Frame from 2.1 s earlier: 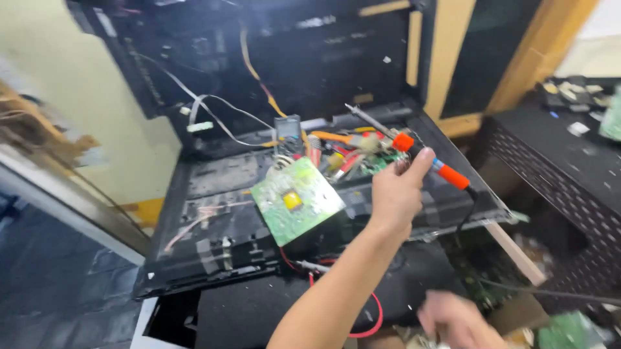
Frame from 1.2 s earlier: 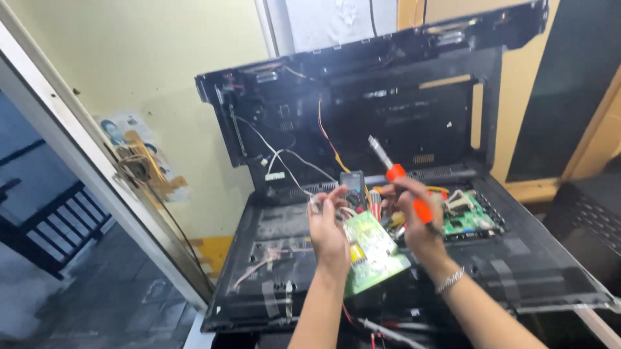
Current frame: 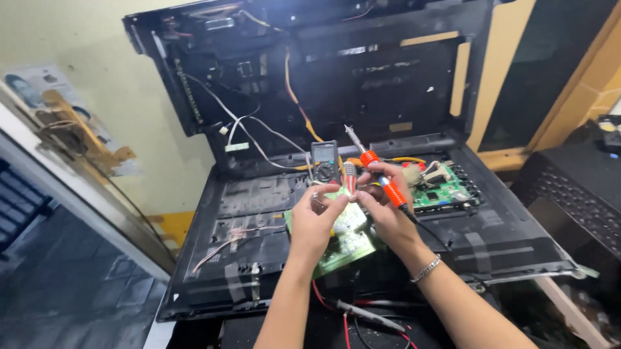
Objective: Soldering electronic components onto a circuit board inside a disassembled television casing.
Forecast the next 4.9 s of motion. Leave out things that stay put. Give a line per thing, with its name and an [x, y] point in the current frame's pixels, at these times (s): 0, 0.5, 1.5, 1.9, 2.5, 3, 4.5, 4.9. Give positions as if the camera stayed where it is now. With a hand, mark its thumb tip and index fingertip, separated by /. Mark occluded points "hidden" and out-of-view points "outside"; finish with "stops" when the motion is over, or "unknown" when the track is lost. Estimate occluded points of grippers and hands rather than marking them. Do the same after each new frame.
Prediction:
orange-handled soldering iron: [374, 166] [368, 171] [396, 183] [391, 188] [392, 187] [391, 187] [533, 160] [478, 141]
coil of solder wire: [317, 201] [303, 205] [309, 213] [310, 214] [311, 213] [311, 214] [306, 210] [303, 210]
left hand: [343, 201]/[336, 193] [321, 200]/[323, 205] [316, 210]/[315, 210] [318, 210]/[315, 211] [319, 209]/[315, 210] [319, 209]/[316, 209] [310, 201]/[312, 203] [310, 203]/[309, 202]
right hand: [359, 192]/[370, 166] [355, 194]/[365, 172] [404, 168]/[403, 183] [396, 173]/[394, 185] [397, 172]/[393, 184] [397, 173]/[392, 183] [547, 153]/[542, 148] [499, 146]/[490, 140]

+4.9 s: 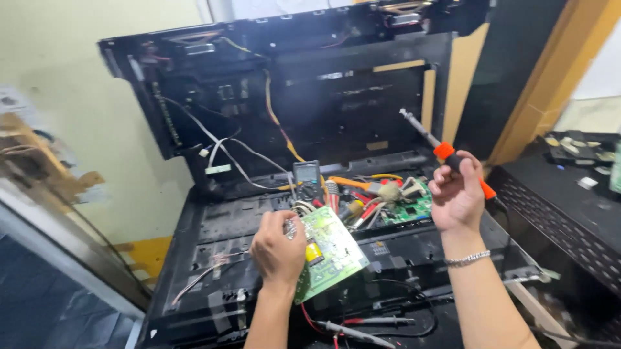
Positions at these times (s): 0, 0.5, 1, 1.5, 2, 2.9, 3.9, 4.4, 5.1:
orange-handled soldering iron: [449, 156] [419, 177] [418, 176] [414, 172] [371, 173] [363, 199] [369, 203] [364, 201] [360, 200]
coil of solder wire: [290, 229] [289, 227] [269, 221] [264, 232] [258, 243] stops
red utility knife: [392, 182] [392, 182] [392, 182] hidden hidden [388, 180] [427, 144] [427, 112] [404, 161]
left hand: [296, 220]/[294, 220] [294, 221]/[294, 219] [275, 209]/[273, 217] [262, 216]/[234, 217] [372, 202]/[383, 211] [372, 209]/[378, 212] [380, 215]/[372, 213] [367, 208]/[369, 211] [366, 210]/[367, 208]
right hand: [468, 160]/[460, 155] [437, 172]/[424, 168] [432, 173]/[422, 173] [430, 171]/[426, 176] [386, 199]/[388, 175] [391, 173]/[394, 184] [437, 142]/[442, 134] [426, 116]/[412, 110] [386, 171]/[380, 157]

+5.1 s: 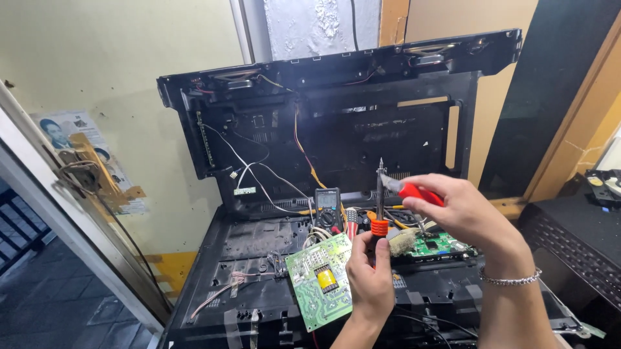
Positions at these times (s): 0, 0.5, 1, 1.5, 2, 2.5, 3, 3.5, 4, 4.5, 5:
orange-handled soldering iron: [378, 231] [381, 232] [381, 232] [380, 231] [388, 234] stops
red utility knife: [423, 195] [427, 196] [425, 197] [428, 184] [440, 180] [442, 181] [450, 182] [509, 189] [450, 179] [449, 194] [449, 195]
left hand: [384, 241]/[386, 240] [383, 242]/[390, 241] [381, 241]/[391, 244] [382, 241]/[389, 245] [386, 243]/[395, 242] [392, 244]/[399, 249] [390, 244]/[398, 248] [392, 245]/[399, 251] [397, 245]/[393, 242] stops
right hand: [405, 203]/[400, 190] [408, 205]/[402, 191] [404, 202]/[401, 201] [419, 183]/[412, 193] [417, 170]/[420, 181] [415, 176]/[412, 182] [427, 169]/[428, 180] [534, 159]/[532, 165] [433, 176]/[420, 173] [418, 195]/[412, 183] [417, 197]/[411, 184]

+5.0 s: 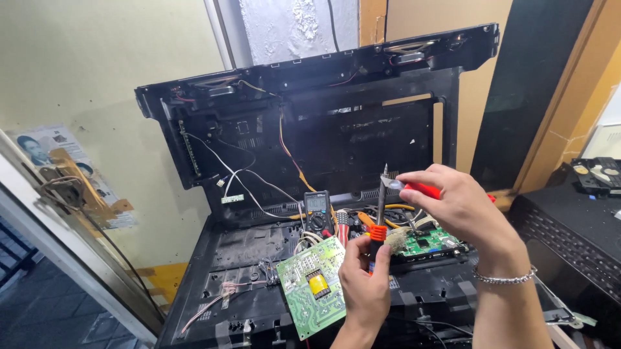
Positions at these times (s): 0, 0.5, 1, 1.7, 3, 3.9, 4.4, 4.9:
red utility knife: [433, 192] [429, 191] [428, 189] [424, 194] [421, 182] [440, 175] [448, 186] [444, 197]
left hand: [385, 246]/[379, 242] [380, 246]/[379, 237] [380, 245]/[380, 237] [380, 246]/[377, 241] [372, 247]/[386, 244] [378, 247]/[387, 249] stops
right hand: [401, 196]/[396, 183] [402, 195]/[394, 182] [401, 193]/[395, 179] [397, 195]/[392, 182] [404, 185]/[395, 175] [405, 176]/[398, 173] [409, 182]/[406, 176] [407, 184]/[408, 182]

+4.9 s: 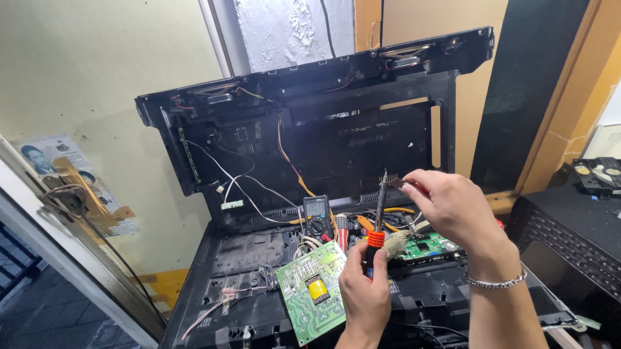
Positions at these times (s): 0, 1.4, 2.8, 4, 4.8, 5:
red utility knife: [441, 201] [423, 196] [430, 212] [423, 199] stops
right hand: [404, 188]/[406, 186] [395, 191]/[395, 186] [392, 195]/[394, 197] [390, 199]/[386, 184] stops

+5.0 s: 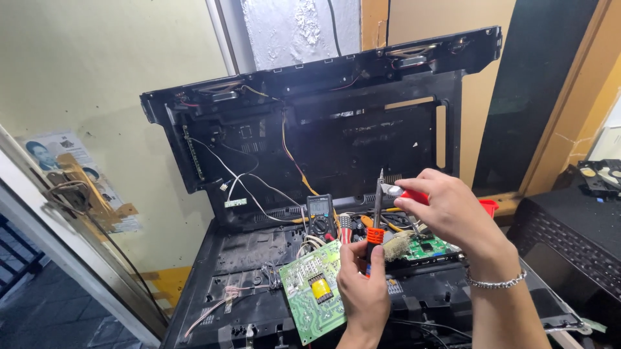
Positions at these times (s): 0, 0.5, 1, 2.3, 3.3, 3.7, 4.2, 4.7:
red utility knife: [432, 200] [424, 199] [428, 200] [424, 193] [432, 185] [429, 184] [434, 184] [443, 186]
left hand: [378, 248]/[373, 248] [378, 247]/[370, 246] [376, 247]/[371, 246] [377, 247]/[376, 249] [372, 249]/[388, 270] [369, 249]/[393, 262] [376, 249]/[387, 258] [384, 250]/[386, 250]
right hand: [394, 202]/[394, 186] [388, 201]/[392, 190] [392, 203]/[396, 193] [395, 193]/[394, 182] [407, 174]/[406, 177] [403, 177]/[401, 180] [407, 180]/[406, 181] [415, 180]/[417, 180]

